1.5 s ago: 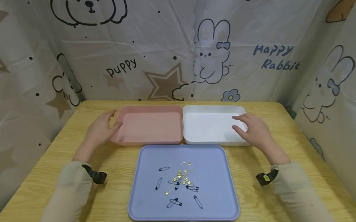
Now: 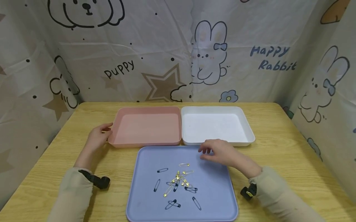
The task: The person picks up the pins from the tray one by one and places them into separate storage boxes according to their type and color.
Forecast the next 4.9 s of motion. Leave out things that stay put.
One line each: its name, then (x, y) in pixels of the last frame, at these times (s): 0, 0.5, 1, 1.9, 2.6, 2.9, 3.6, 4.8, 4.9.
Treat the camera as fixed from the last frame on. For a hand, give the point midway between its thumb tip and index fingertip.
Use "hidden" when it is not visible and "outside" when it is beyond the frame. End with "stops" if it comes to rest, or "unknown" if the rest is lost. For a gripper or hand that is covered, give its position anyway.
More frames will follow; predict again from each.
gold safety pin: (187, 172) (187, 172) (187, 172) (187, 168) (183, 150) (180, 144) (174, 134) (168, 130) (168, 130)
right hand: (199, 154) (192, 166) (190, 171) (191, 166) (184, 148) (181, 143) (175, 131) (170, 131) (171, 132)

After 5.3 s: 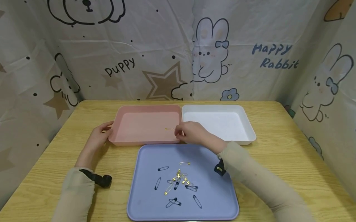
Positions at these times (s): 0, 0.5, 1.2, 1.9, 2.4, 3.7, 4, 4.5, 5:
gold safety pin: (185, 163) (185, 163) (185, 163) (185, 162) (179, 149) (170, 127) (171, 128) stops
right hand: (177, 136) (185, 144) (188, 161) (187, 161) (181, 149) (171, 125) (171, 124) (172, 127) (175, 134)

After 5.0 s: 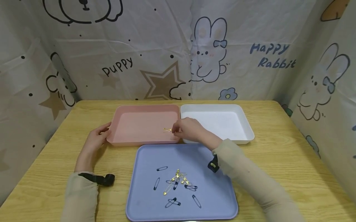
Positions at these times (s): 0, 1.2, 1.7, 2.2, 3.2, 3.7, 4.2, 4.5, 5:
gold safety pin: hidden hidden hidden (180, 171) (175, 158) (172, 143) (169, 135) (167, 133) (167, 133)
right hand: (174, 133) (183, 161) (183, 172) (182, 169) (177, 156) (174, 141) (170, 134) (169, 131) (169, 130)

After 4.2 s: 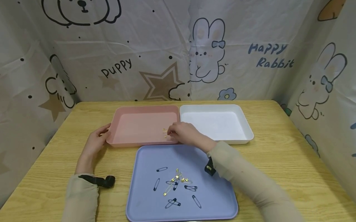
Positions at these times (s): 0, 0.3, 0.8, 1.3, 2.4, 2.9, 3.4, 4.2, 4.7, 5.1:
gold safety pin: (178, 171) (178, 171) (178, 171) (178, 171) (178, 171) (179, 171) (180, 171) (173, 160) (170, 144) (167, 137)
right hand: (169, 134) (169, 132) (169, 131) (170, 132) (177, 163) (178, 169) (180, 171) (174, 158) (171, 143) (169, 137)

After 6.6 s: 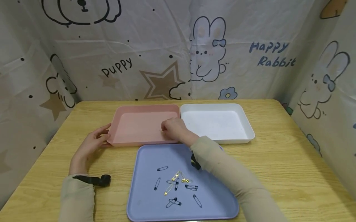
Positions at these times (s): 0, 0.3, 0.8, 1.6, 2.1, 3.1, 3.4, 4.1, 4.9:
gold safety pin: (175, 177) (175, 177) (175, 177) (175, 177) (175, 177) (178, 177) (177, 173) (171, 156) (167, 142)
right hand: (164, 129) (164, 130) (163, 136) (169, 148) (174, 160) (178, 175) (178, 170) (173, 155) (169, 141)

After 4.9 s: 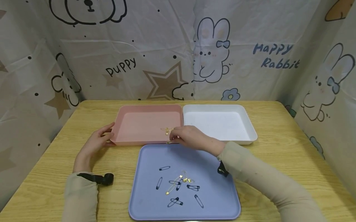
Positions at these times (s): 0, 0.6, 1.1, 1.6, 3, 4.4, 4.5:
gold safety pin: (170, 142) (169, 132) (168, 130) hidden (172, 131) stops
right hand: (171, 140) (170, 131) (169, 129) (169, 128) (178, 132) (189, 176) (189, 177)

